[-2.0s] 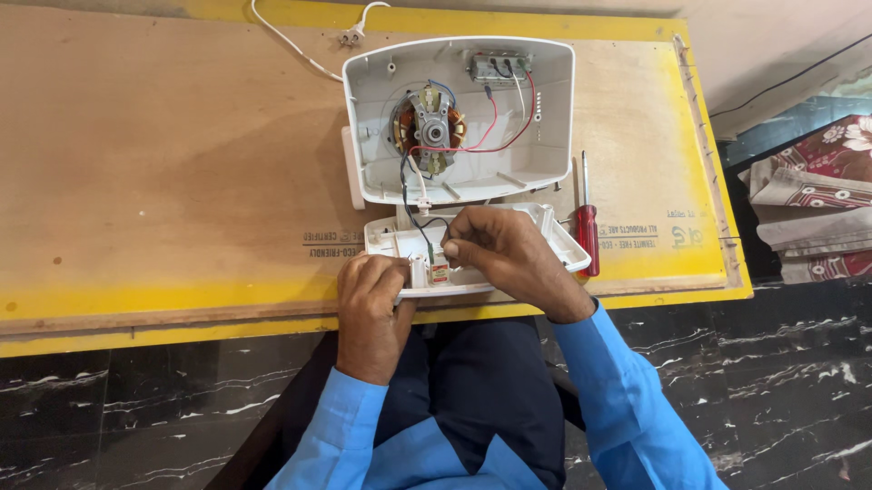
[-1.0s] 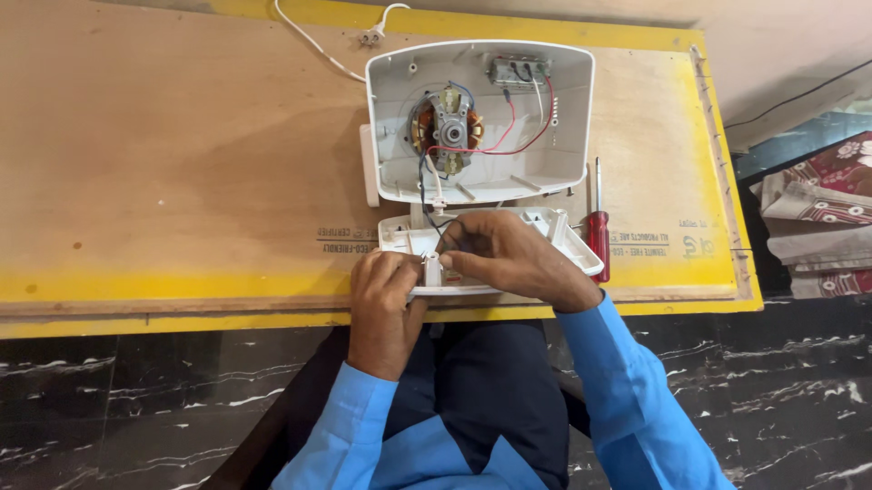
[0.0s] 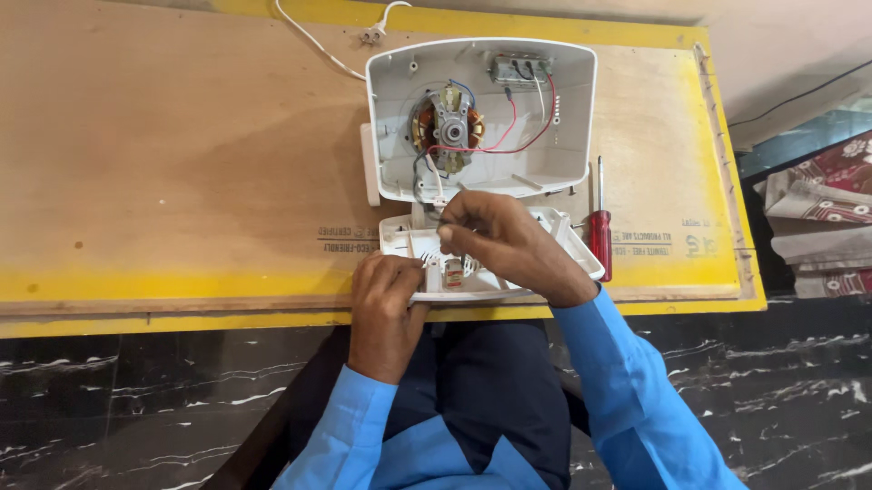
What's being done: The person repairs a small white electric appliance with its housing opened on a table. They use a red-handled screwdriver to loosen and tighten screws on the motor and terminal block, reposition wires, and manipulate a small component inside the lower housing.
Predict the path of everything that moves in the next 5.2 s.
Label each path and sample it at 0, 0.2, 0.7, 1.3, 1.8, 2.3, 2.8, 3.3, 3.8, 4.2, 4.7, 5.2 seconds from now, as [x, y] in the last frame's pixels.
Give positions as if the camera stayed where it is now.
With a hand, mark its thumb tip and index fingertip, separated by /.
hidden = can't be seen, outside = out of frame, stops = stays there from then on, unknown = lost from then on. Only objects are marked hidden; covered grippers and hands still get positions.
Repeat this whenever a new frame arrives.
left hand: [416, 297]/[418, 274] [420, 298]/[422, 274] [423, 314]/[417, 257] [424, 266]/[435, 234] [442, 271]/[435, 240] [434, 313]/[427, 269] [434, 307]/[426, 271] [437, 305]/[426, 266] [431, 273]/[419, 249] [446, 262]/[433, 252] [436, 258]/[435, 246] [444, 263]/[439, 252]
right hand: [444, 235]/[445, 237] [449, 232]/[449, 239] [451, 242]/[433, 222] [449, 240]/[435, 217] [448, 243]/[436, 223] [452, 251]/[447, 211] [447, 248]/[437, 226] [454, 238]/[444, 226] [451, 234]/[440, 227] [451, 239]/[447, 233] stops

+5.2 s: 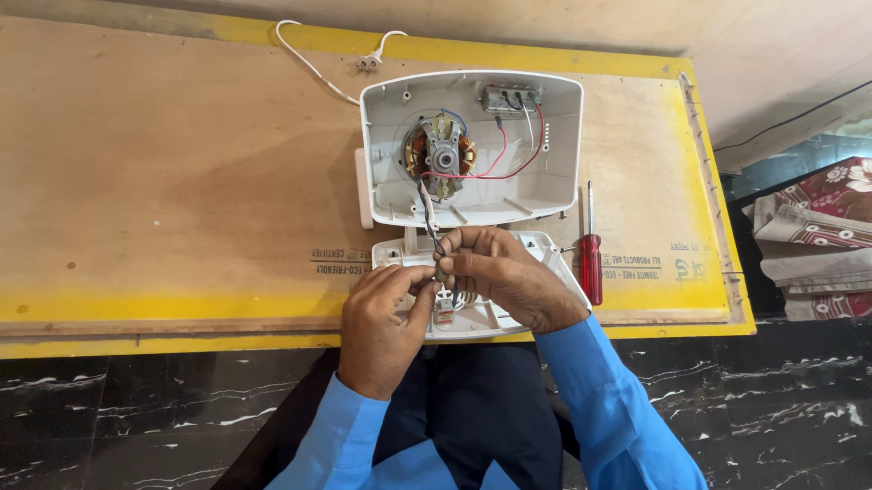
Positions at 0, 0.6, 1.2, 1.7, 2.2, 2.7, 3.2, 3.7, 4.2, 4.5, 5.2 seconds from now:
white plastic base cover: [480, 289] [480, 289] [480, 289] [481, 285] [484, 275] [484, 273] stops
black wire with green connector: [432, 235] [434, 236] [439, 236] [430, 239] [421, 233] stops
left hand: [436, 285]/[431, 274] [437, 285]/[432, 274] [444, 330]/[423, 291] [432, 329]/[421, 286] [434, 315]/[421, 273] [436, 314]/[422, 270] [435, 313]/[420, 269] [435, 312]/[421, 268] [438, 301]/[421, 259] [437, 305]/[418, 262] [430, 307]/[417, 264]
right hand: [446, 262]/[443, 256] [448, 263]/[445, 255] [450, 263]/[448, 256] [442, 268]/[439, 254] [442, 259]/[436, 246] [444, 261]/[434, 243] [441, 267]/[433, 248] [445, 267]/[429, 236] [444, 254]/[430, 232] [442, 253]/[444, 259] [458, 243]/[452, 237]

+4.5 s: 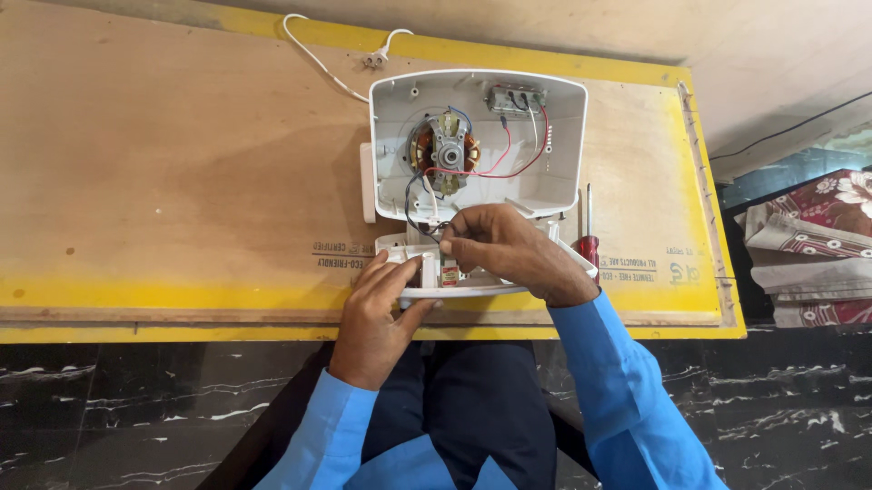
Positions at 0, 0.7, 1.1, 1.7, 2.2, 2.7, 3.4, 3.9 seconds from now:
left hand: [436, 302]/[419, 258] [429, 303]/[417, 260] [421, 310]/[408, 264] [367, 280]/[375, 246] [358, 265]/[373, 241] [379, 195]/[355, 158] [372, 191]/[365, 137] [344, 255]/[362, 241]
right hand: [443, 250]/[445, 256] [460, 240]/[453, 234] [621, 245]/[615, 235] [534, 289]/[548, 264] [514, 289]/[516, 276] [535, 281]/[549, 264] [515, 287]/[539, 260] [525, 283]/[546, 243]

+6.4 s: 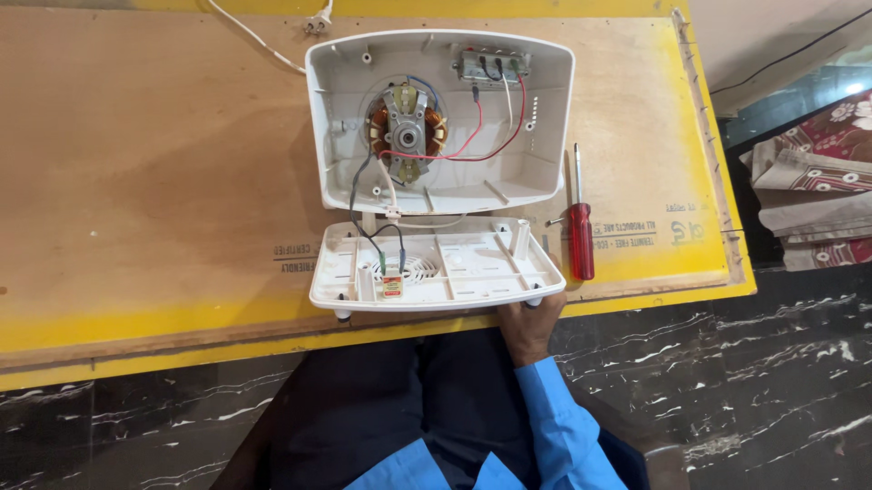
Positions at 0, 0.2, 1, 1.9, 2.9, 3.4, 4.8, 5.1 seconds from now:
red-handled screwdriver: [579, 215] [579, 215] [576, 211] [574, 243] [492, 228] [483, 228] [486, 226] [496, 228]
right hand: [502, 272]/[515, 254] [503, 272]/[517, 250] [574, 249]/[598, 233] [628, 275]/[649, 258] [516, 255]/[537, 233] [517, 252]/[537, 233] [518, 253]/[538, 234] [527, 253]/[547, 236]

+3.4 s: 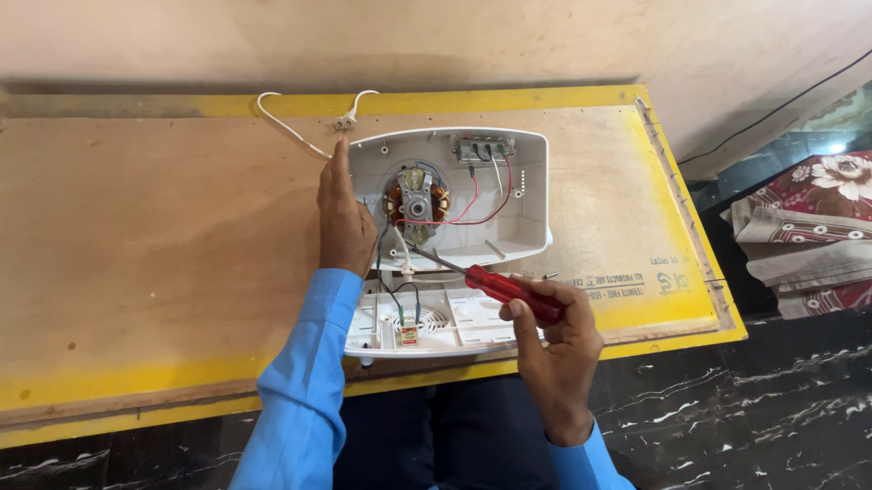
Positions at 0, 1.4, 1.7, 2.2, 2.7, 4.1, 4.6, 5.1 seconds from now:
red-handled screwdriver: [486, 280] [489, 278] [498, 280] [489, 278] [496, 272] [507, 261] [501, 255] [502, 253]
right hand: [518, 302]/[535, 284] [519, 302]/[536, 285] [527, 302]/[544, 286] [516, 306]/[535, 287] [526, 305]/[547, 287] [538, 300]/[564, 282] [530, 291]/[554, 271] [529, 285]/[554, 266]

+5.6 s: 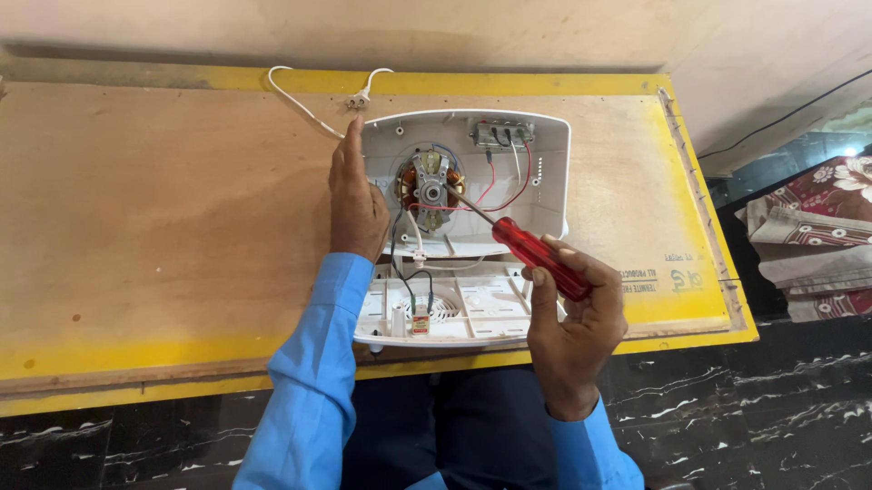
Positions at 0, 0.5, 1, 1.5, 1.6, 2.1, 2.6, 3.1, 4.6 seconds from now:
red-handled screwdriver: [512, 235] [517, 234] [516, 234] [573, 224] [584, 219] [594, 187] [579, 185] [586, 177] [559, 142]
right hand: [540, 271]/[566, 253] [543, 269]/[569, 249] [543, 268]/[569, 250] [601, 259]/[632, 251] [611, 253]/[641, 245] [609, 214]/[639, 205] [595, 210]/[622, 197] [597, 203]/[626, 191] [580, 161]/[603, 138]

